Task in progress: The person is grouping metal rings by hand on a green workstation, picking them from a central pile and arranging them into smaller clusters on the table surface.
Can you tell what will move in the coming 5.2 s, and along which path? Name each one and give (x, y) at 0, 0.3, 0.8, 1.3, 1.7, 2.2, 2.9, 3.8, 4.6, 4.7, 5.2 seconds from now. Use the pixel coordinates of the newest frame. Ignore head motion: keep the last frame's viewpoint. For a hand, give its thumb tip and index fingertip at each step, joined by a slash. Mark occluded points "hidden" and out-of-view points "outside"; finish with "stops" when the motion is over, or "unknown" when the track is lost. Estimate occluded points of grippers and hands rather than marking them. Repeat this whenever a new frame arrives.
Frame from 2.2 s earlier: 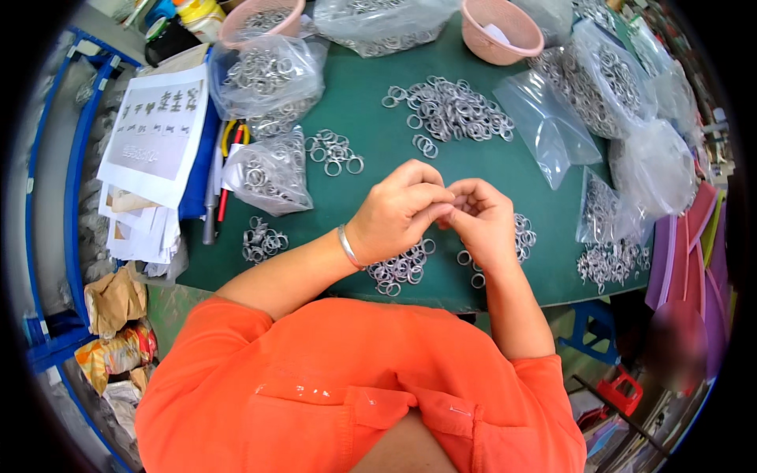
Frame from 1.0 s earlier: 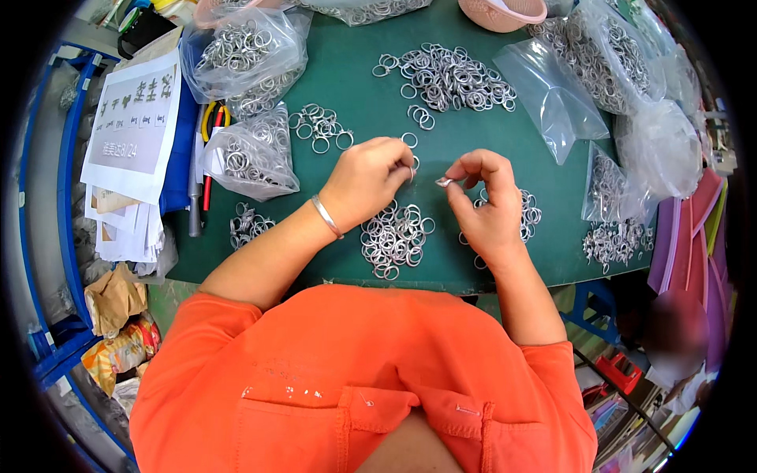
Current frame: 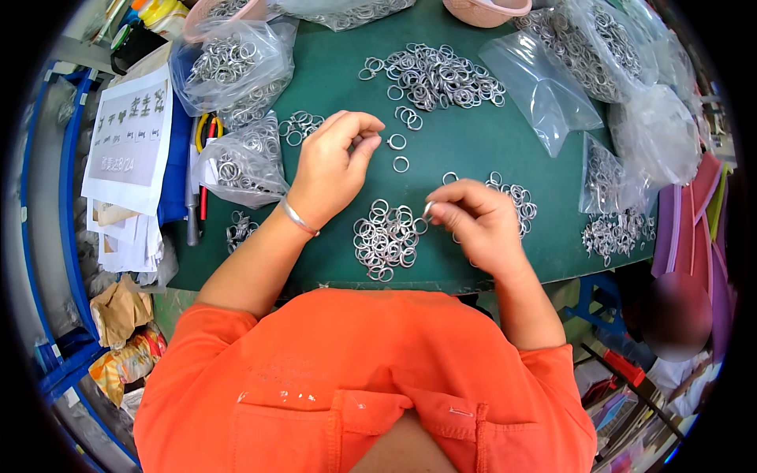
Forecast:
silver metal ring: (401, 164) (401, 164) (391, 167) (416, 177) (430, 176) (435, 186) (472, 190) hidden hidden hidden hidden
silver metal ring: (397, 142) (397, 142) (388, 151) (384, 148) (416, 174) (418, 184) (424, 186) hidden hidden hidden hidden
silver metal ring: (401, 112) (401, 112) (401, 112) (401, 112) (401, 112) (401, 112) (401, 112) (401, 127) stops
silver metal ring: hidden hidden hidden hidden hidden hidden hidden (405, 156) (436, 165) stops
silver metal ring: hidden hidden hidden hidden hidden hidden hidden hidden (339, 58) (315, 28) (409, 123)
left hand: (378, 142)/(379, 129) (393, 160)/(396, 146) (378, 156)/(382, 151) (381, 157)/(384, 142) (417, 182)/(414, 168) (418, 189)/(419, 180) (420, 195)/(421, 152) (392, 148)/(397, 139) (328, 61)/(322, 54) (308, 37)/(302, 32) (407, 129)/(408, 110)
right hand: (432, 211)/(428, 203) (413, 172)/(417, 162) (399, 172)/(403, 159) (417, 177)/(413, 166) (440, 177)/(440, 160) (453, 193)/(450, 180) (473, 199)/(471, 184) (430, 153)/(431, 144) (446, 159)/(438, 148) (450, 159)/(441, 148) (435, 165)/(442, 155)

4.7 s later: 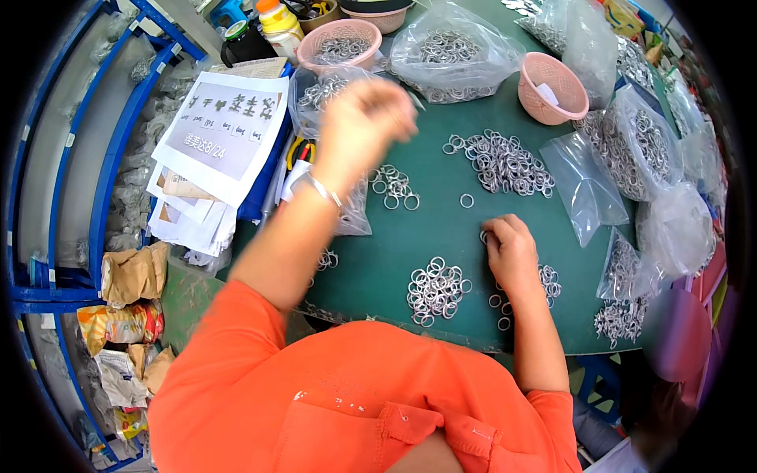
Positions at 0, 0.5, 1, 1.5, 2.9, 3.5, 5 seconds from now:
silver metal ring: (466, 200) (466, 200) (466, 200) (466, 200) (466, 200) (488, 227) hidden
silver metal ring: (485, 236) (482, 234) (498, 248) (495, 249) (530, 255) hidden hidden
silver metal ring: (416, 102) (470, 198) (481, 236) (475, 237) hidden hidden hidden
left hand: (410, 108)/(405, 101) (468, 202)/(472, 187) (477, 235)/(479, 225) (471, 246)/(473, 229) (451, 205)/(451, 203) (484, 227)/(486, 207) (314, 195)/(316, 185)
right hand: (495, 233)/(490, 223) (483, 236)/(489, 229) (509, 241)/(504, 228) (490, 254)/(509, 234) (523, 268)/(527, 264) (490, 224)/(488, 217) (486, 225)/(490, 218)

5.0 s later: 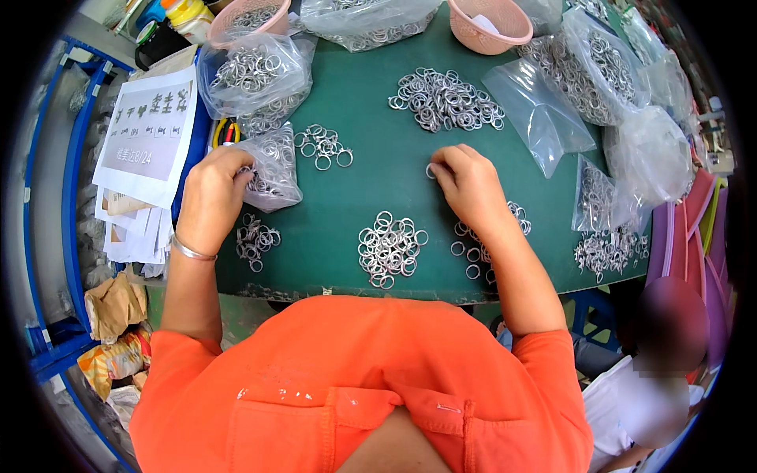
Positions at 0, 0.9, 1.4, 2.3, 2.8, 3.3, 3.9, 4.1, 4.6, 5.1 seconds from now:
silver metal ring: hidden hidden hidden (459, 173) (474, 188) (456, 203) hidden hidden hidden hidden
silver metal ring: hidden hidden hidden (439, 157) (440, 166) (450, 199) hidden hidden hidden hidden
silver metal ring: hidden hidden hidden (450, 155) (450, 155) (450, 155) (450, 155) (449, 153) (459, 181) (427, 184)
silver metal ring: hidden hidden hidden hidden hidden hidden (430, 153) (431, 153) (428, 164) (410, 171)
left hand: (245, 171)/(245, 161) (222, 76)/(221, 61) (402, 153)/(414, 129) (433, 166)/(437, 152) (438, 170)/(438, 160) (436, 196)/(444, 174) (424, 150)/(430, 139) (427, 155)/(430, 145) (426, 164)/(425, 151) (399, 169)/(403, 153)
right hand: (437, 169)/(440, 161) (444, 162)/(437, 149) (452, 172)/(425, 154) (458, 170)/(459, 167) (471, 187)/(465, 181) (455, 202)/(453, 192) (495, 195)/(490, 186) (455, 153)/(449, 145) (454, 179)/(450, 172) (426, 185)/(423, 175)

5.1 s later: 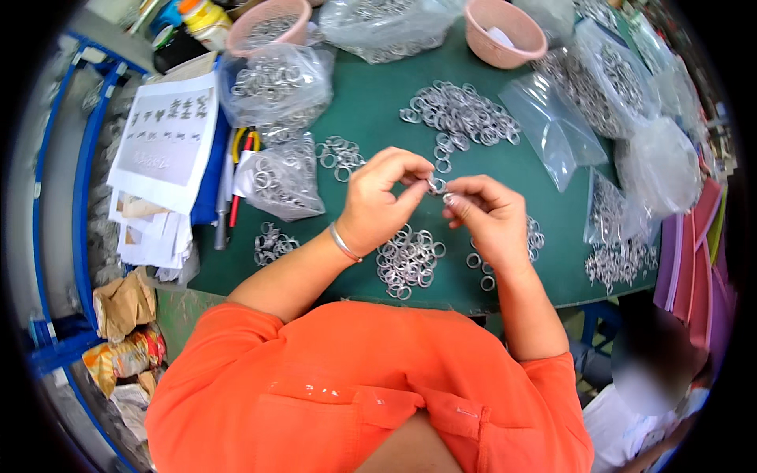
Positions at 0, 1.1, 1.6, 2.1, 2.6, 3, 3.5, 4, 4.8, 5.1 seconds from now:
silver metal ring: hidden hidden hidden (426, 188) (444, 204) (444, 205) (449, 209) (447, 213) hidden hidden
silver metal ring: hidden hidden (442, 186) (447, 193) (454, 202) (456, 205) (458, 210) hidden hidden hidden
silver metal ring: hidden (448, 168) (448, 168) (448, 168) (448, 168) (448, 168) (448, 168) (448, 168) (448, 168) (456, 184)
left hand: (422, 182)/(427, 166) (430, 208)/(434, 174) (431, 180)/(435, 170) (423, 191)/(423, 182) (441, 198)/(441, 197) (448, 198)/(447, 202) (451, 206)/(450, 206) (444, 212)/(444, 201) (416, 203)/(417, 192) (436, 160)/(438, 145)
right hand: (448, 199)/(445, 189) (441, 215)/(441, 199) (463, 204)/(461, 193) (453, 199)/(453, 194) (448, 218)/(453, 207) (449, 219)/(457, 210) (453, 223)/(462, 218) (481, 228)/(485, 222) (461, 174)/(466, 170) (461, 183)/(462, 172)

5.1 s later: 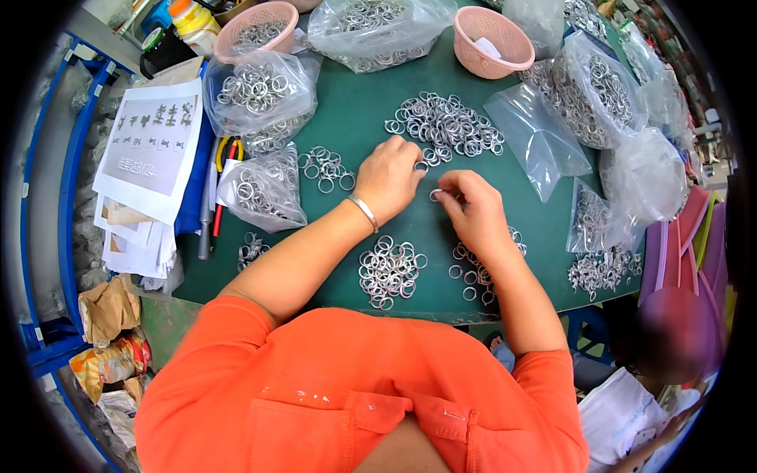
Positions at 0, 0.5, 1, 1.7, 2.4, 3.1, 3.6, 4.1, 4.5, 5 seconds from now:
silver metal ring: (436, 195) (458, 224) (464, 229) hidden hidden hidden hidden hidden hidden hidden
silver metal ring: (421, 167) (437, 203) (449, 218) (226, 131) hidden hidden hidden hidden hidden hidden
silver metal ring: hidden hidden hidden hidden (443, 183) (451, 205) (452, 222) (454, 228) hidden hidden
silver metal ring: hidden hidden hidden hidden hidden (414, 191) (435, 210) hidden hidden hidden
left hand: (417, 170)/(419, 156) (437, 203)/(433, 196) (443, 218)/(439, 213) (226, 127)/(221, 121) (322, 183)/(323, 177) (417, 198)/(413, 185) (429, 217)/(427, 189) (415, 190)/(415, 181) (442, 191)/(444, 181) (437, 198)/(439, 190)
right hand: (441, 194)/(442, 183) (467, 221)/(466, 212) (463, 230)/(464, 220) (448, 180)/(432, 165) (445, 187)/(445, 178) (458, 205)/(452, 197) (450, 221)/(447, 210) (450, 224)/(441, 217) (500, 238)/(491, 228) (447, 206)/(447, 199)

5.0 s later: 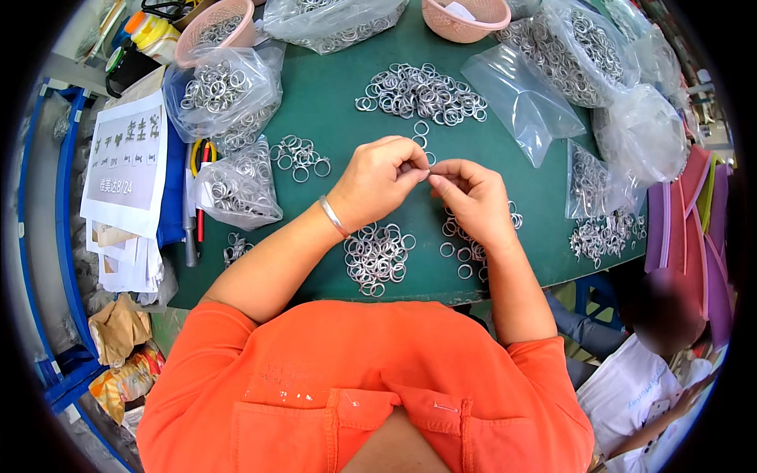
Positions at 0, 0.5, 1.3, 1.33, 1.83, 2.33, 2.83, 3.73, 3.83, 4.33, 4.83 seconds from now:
silver metal ring: (428, 174) (458, 189) hidden hidden hidden hidden hidden hidden hidden hidden hidden
silver metal ring: (428, 158) (430, 161) (477, 195) (479, 196) hidden hidden hidden hidden hidden hidden hidden
silver metal ring: (419, 142) (419, 142) (426, 147) (424, 147) (445, 179) (474, 199) hidden hidden hidden hidden hidden
silver metal ring: (421, 128) (421, 128) (421, 128) (421, 128) (421, 128) (420, 144) (448, 186) hidden hidden hidden hidden
left hand: (420, 173)/(420, 164) (415, 172)/(426, 162) (414, 157)/(423, 147) (413, 157)/(421, 148) (430, 176)/(433, 174) (410, 148)/(415, 135) (431, 178)/(433, 174) (391, 171)/(393, 154) (392, 170)/(393, 159) (396, 193)/(391, 184) (373, 227)/(375, 214)
right hand: (432, 180)/(431, 173) (455, 188)/(449, 178) (471, 191)/(460, 188) (473, 193)/(463, 188) (449, 184)/(448, 170) (473, 196)/(465, 185) (437, 201)/(444, 187) (408, 168)/(408, 162) (408, 166)/(408, 158) (429, 199)/(426, 194) (396, 233)/(393, 221)

